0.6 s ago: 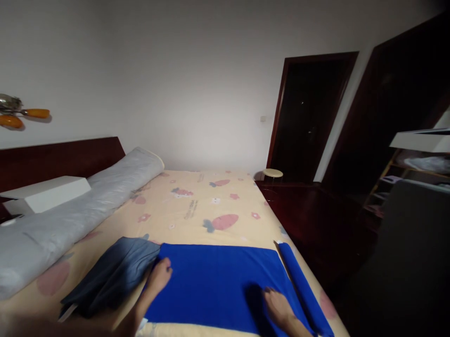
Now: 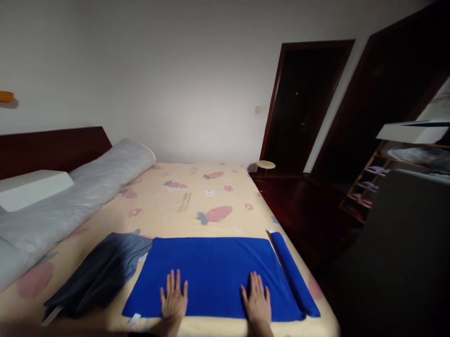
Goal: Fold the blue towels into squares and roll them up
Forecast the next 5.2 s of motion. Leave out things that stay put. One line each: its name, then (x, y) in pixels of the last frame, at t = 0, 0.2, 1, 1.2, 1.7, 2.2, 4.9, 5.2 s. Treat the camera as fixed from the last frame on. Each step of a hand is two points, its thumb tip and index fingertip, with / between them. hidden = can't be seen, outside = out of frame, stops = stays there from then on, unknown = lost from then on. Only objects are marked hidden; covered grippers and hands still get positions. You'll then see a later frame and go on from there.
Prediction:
right hand: (242, 288)/(249, 274) (267, 296)/(277, 286) (245, 291)/(244, 274) (273, 292)/(274, 279) (214, 290)/(210, 273) (259, 279)/(262, 268) (260, 248)/(264, 240) (246, 244)/(245, 235)

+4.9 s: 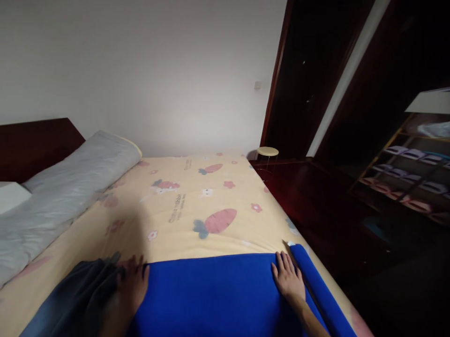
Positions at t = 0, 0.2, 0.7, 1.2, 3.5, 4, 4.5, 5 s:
bright blue towel: (213, 301) (217, 303) (213, 303) (215, 299) (218, 304) (219, 311) (219, 312) (218, 315)
left hand: (147, 270)/(144, 256) (198, 273)/(199, 256) (161, 276)/(157, 263) (156, 270)/(153, 257) (217, 336)/(215, 310) outside/(217, 313) outside/(218, 315) outside/(160, 320)
right hand: (275, 265)/(279, 253) (257, 264)/(255, 249) (256, 267)/(259, 253) (269, 260)/(274, 250) outside/(218, 313) outside/(218, 315) outside/(219, 315) outside/(268, 313)

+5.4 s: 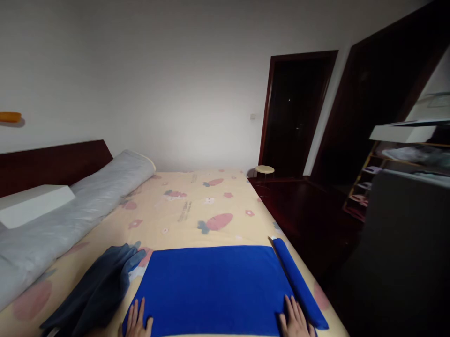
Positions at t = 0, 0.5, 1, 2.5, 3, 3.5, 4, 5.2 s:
left hand: (145, 316)/(141, 300) (185, 304)/(186, 279) (197, 318)/(204, 288) (153, 306)/(157, 286) (201, 298)/(211, 274) (154, 303)/(161, 282) (204, 288)/(212, 268) (187, 275)/(194, 260)
right hand: (281, 313)/(285, 295) (237, 300)/(236, 279) (236, 311)/(231, 289) (269, 300)/(268, 283) (219, 297)/(215, 278) (270, 295)/(270, 279) (212, 290)/(209, 272) (237, 271)/(236, 259)

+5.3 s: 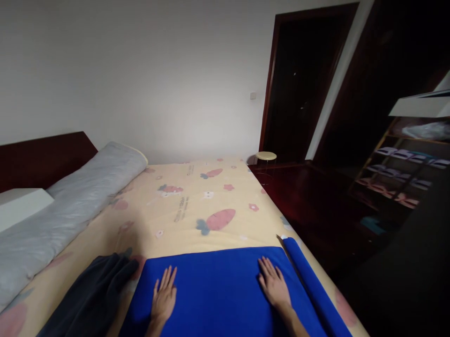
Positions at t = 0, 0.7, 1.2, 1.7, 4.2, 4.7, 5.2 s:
left hand: (170, 288)/(176, 269) (197, 275)/(204, 258) (154, 273)/(151, 261) (177, 270)/(178, 255) (217, 268)/(216, 258) (214, 256)/(214, 250) (214, 248)/(217, 250)
right hand: (259, 275)/(258, 261) (229, 272)/(226, 258) (270, 257)/(274, 247) (251, 258)/(251, 246) unknown

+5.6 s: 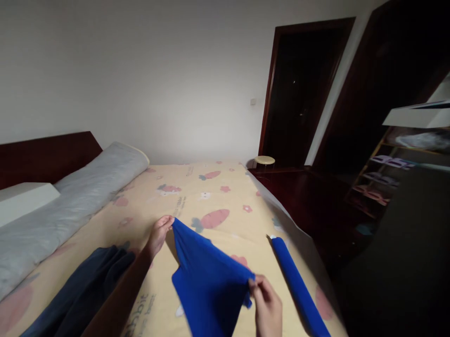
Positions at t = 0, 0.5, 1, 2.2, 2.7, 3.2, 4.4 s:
bright blue towel: (208, 281) (188, 272) (184, 295) (192, 289) (192, 275) (200, 298) (202, 290)
left hand: (175, 217)/(175, 219) (127, 234)/(126, 230) (123, 252)/(127, 235) (149, 240)/(146, 240) (153, 297)/(150, 295) outside (186, 334)/(181, 307)
right hand: (246, 278)/(243, 287) (249, 226)/(248, 217) (244, 241)/(245, 228) (235, 223)/(240, 227) (239, 278)/(241, 280) outside (224, 331)/(234, 305)

